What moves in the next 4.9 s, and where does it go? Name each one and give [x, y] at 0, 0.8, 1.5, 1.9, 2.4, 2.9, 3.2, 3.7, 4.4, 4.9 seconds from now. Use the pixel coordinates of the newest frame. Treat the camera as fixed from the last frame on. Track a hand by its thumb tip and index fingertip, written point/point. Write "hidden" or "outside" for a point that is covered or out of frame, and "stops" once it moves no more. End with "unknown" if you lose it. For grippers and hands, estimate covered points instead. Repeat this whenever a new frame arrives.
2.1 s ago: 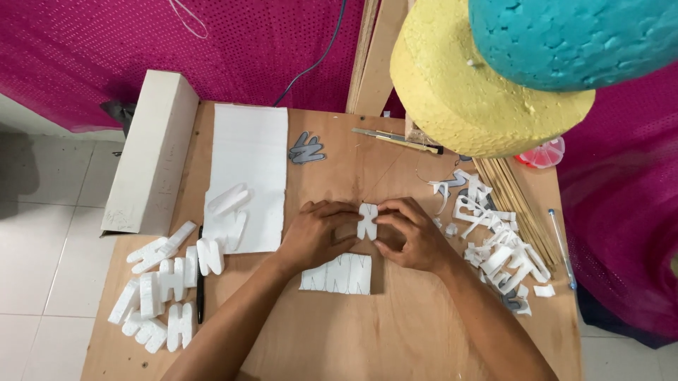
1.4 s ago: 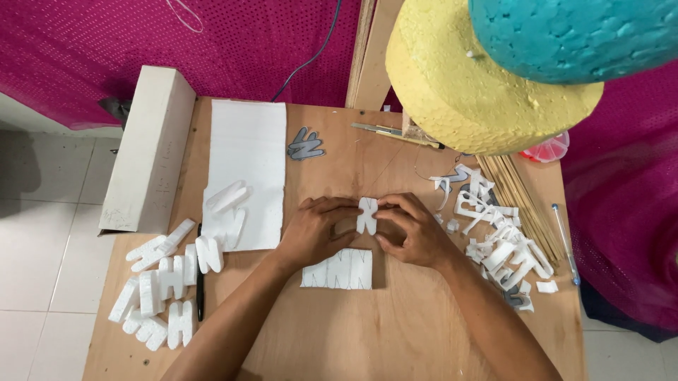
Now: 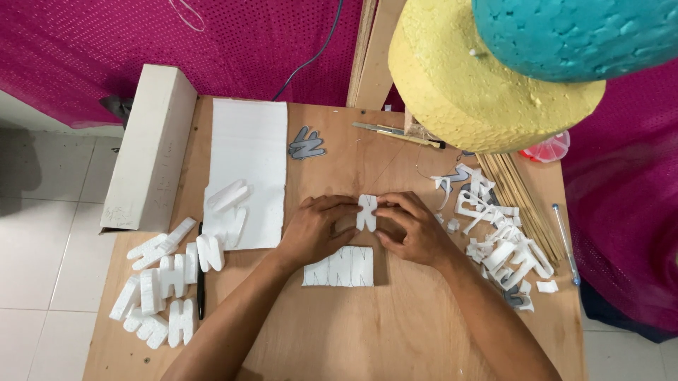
right hand: [376, 231]/[375, 214] [376, 229]/[372, 211] [376, 226]/[372, 209] [377, 224]/[373, 208] stops

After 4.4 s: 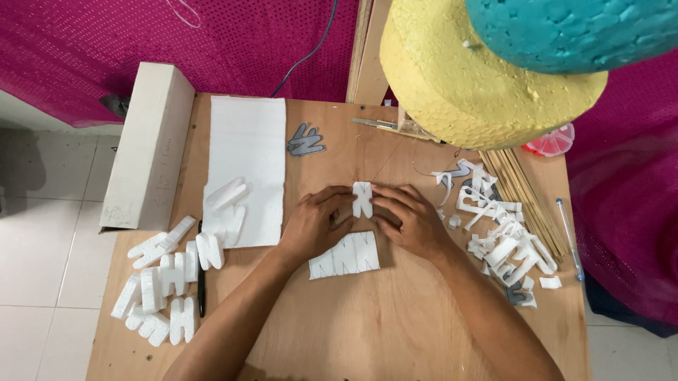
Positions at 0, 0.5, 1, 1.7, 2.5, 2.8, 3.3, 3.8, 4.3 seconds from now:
white foam letter N: [362, 199] [362, 202] [362, 204] [363, 208] [361, 220] [360, 222] [361, 232] [360, 236] [368, 235]
white foam strip with traced letters: [344, 256] [344, 256] [344, 256] [344, 256] [344, 256] [344, 256] [341, 273] [338, 268] [331, 266]
left hand: [354, 217]/[355, 198] [355, 221]/[355, 200] [359, 223]/[355, 204] [357, 222]/[354, 210] [353, 219]/[348, 221] [343, 212]/[337, 203] [346, 226]/[343, 213] [340, 235]/[343, 220] [351, 244]/[350, 228]
right hand: [374, 215]/[371, 202] [373, 218]/[372, 205] [374, 221]/[372, 207] [376, 222]/[374, 212] [376, 229]/[374, 222] [372, 228]/[369, 212] [375, 230]/[372, 219] [378, 255]/[374, 225] [383, 245]/[380, 227]

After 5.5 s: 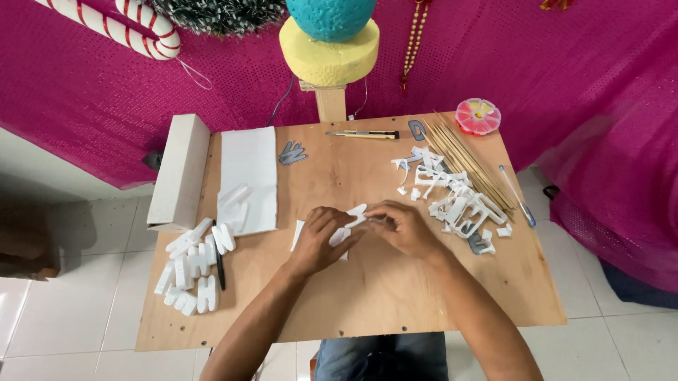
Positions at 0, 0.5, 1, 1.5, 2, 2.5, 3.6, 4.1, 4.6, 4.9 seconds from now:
white foam letter N: [356, 216] [356, 217] [364, 214] [363, 204] [348, 205] [337, 197] [339, 193] stops
left hand: [359, 237]/[357, 220] [357, 228]/[347, 212] [366, 237]/[347, 209] [335, 224]/[329, 207] [323, 193]/[325, 185] [330, 213]/[330, 189] stops
right hand: [369, 226]/[365, 218] [385, 209]/[383, 195] [374, 212]/[377, 199] [374, 232]/[377, 196] [355, 220]/[353, 208] [349, 213]/[346, 200] [349, 207]/[346, 196] stops

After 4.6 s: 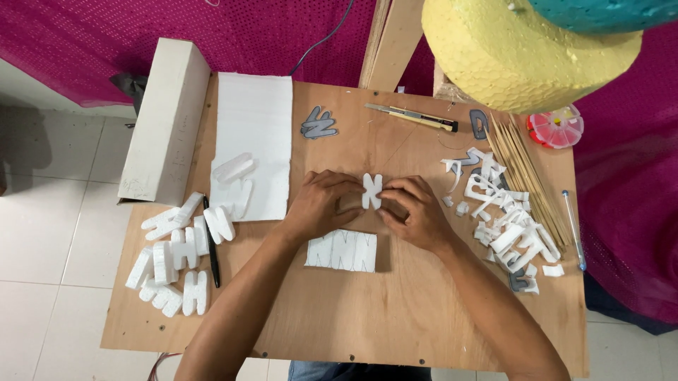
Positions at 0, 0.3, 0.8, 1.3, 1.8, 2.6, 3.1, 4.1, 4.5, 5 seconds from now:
white foam letter N: [372, 192] [372, 191] [372, 188] [373, 188] [373, 186] [373, 183] [373, 180] [374, 184] [376, 191] [382, 234]
white foam strip with traced letters: [341, 250] [341, 250] [341, 250] [341, 250] [341, 250] [341, 250] [341, 250] [341, 250] [341, 250] [341, 271]
left hand: [356, 213]/[363, 190] [357, 213]/[363, 190] [357, 213]/[364, 190] [358, 213]/[363, 191] [358, 212]/[364, 190] [357, 212]/[364, 188] [356, 211]/[365, 186] [359, 213]/[366, 191] [359, 212]/[366, 198] [365, 233]/[375, 229]
right hand: [381, 210]/[381, 198] [382, 208]/[380, 196] [382, 206]/[381, 194] [383, 204]/[381, 193] [383, 203]/[381, 191] [385, 200]/[381, 188] [385, 199]/[381, 186] [385, 202]/[382, 189] [384, 210]/[383, 197] [403, 199]/[411, 223]

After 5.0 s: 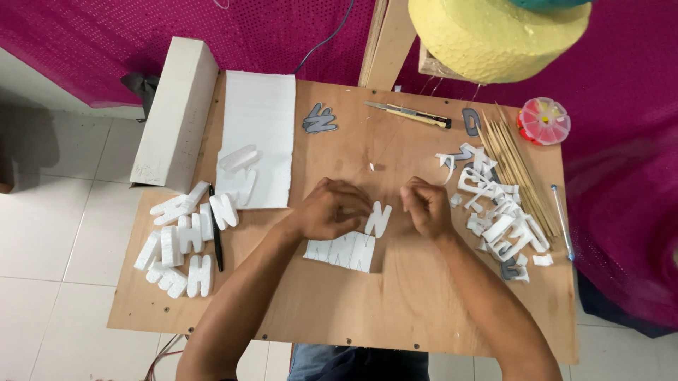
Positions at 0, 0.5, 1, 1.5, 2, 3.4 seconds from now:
white foam letter N: [378, 219] [378, 219] [378, 219] [378, 219] [378, 219] [393, 196]
white foam strip with traced letters: [340, 250] [348, 281] stops
tiny white foam offcut: [372, 167] [372, 167] [372, 166] [346, 158] [463, 243] hidden
left hand: [363, 219]/[372, 215] [348, 185]/[351, 176] [368, 168]/[370, 161] [344, 160]/[342, 157] [452, 241]/[451, 247] [329, 186]/[339, 184]
right hand: [399, 188]/[407, 212] [407, 187]/[409, 183] [407, 188]/[407, 183] [407, 187]/[406, 184] [394, 198]/[392, 195] [395, 207]/[397, 194]

